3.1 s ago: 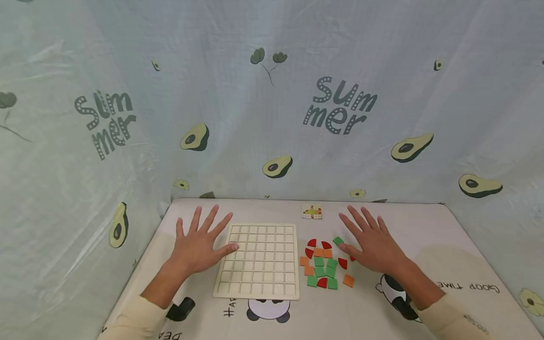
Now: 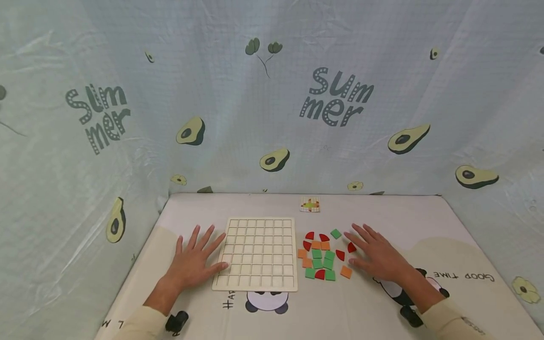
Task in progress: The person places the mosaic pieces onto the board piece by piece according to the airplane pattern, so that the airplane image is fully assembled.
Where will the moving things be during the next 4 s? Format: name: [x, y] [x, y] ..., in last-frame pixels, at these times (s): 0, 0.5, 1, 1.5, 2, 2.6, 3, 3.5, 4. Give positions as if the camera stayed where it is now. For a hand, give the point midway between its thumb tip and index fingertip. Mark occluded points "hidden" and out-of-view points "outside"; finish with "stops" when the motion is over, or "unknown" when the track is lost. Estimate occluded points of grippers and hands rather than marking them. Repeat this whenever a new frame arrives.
right hand: [344, 247] [342, 245] [337, 242] [332, 238] [322, 238] [317, 236] [315, 238] stops

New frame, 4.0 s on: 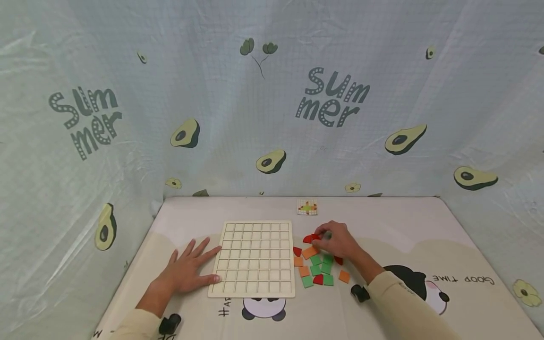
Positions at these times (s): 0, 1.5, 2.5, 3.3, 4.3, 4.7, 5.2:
red quarter-circle mosaic piece: [314, 237] [297, 240] [290, 242] [286, 241] stops
right hand: [310, 239] [291, 243] [284, 244] [280, 244] stops

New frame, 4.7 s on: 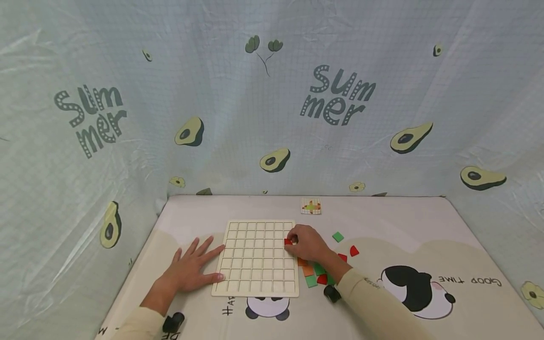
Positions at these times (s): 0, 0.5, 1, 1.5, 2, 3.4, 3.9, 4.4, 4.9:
orange square mosaic piece: hidden hidden hidden [312, 252] [313, 252] [307, 252] [303, 253] [300, 252] [298, 251]
right hand: [283, 244] [283, 244] [290, 243] [303, 255] [307, 255] [304, 253] [300, 253] [297, 252] [296, 252]

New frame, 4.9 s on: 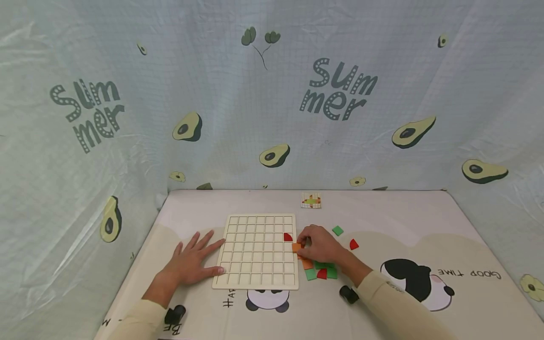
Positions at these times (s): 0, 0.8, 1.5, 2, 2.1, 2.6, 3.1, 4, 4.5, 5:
right hand: [294, 249] [291, 249] [288, 247] [287, 247] [287, 247] [286, 247] [286, 247] [293, 248] [303, 255] [319, 255]

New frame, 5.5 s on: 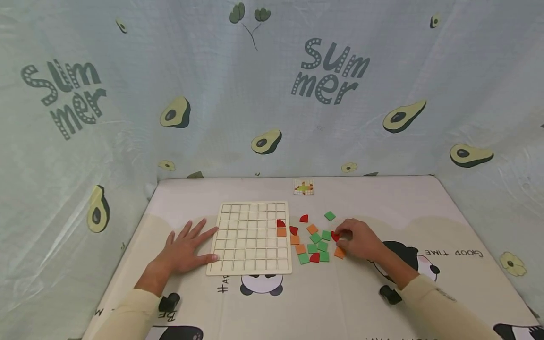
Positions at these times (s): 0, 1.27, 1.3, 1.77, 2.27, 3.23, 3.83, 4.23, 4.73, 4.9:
red quarter-circle mosaic piece: [344, 233] [345, 228] [345, 228] [345, 230] [344, 230] [357, 243] [340, 245] [337, 242] stops
right hand: [332, 239] [341, 230] [342, 230] [343, 232] [341, 232] [353, 244] [338, 245] [336, 241] [331, 244] [331, 244]

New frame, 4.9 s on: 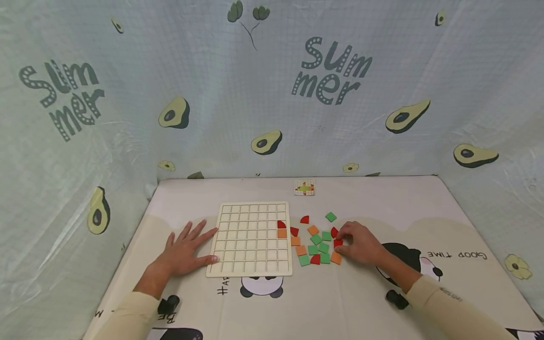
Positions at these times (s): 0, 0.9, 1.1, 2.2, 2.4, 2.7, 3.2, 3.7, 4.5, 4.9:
red quarter-circle mosaic piece: [337, 243] [327, 241] [322, 242] [302, 246] [302, 245] [300, 246] [297, 244] [293, 243] [286, 243] [283, 244]
right hand: [332, 246] [320, 244] [318, 244] [298, 248] [297, 247] [295, 246] [291, 246] [286, 246] [279, 245] [278, 246]

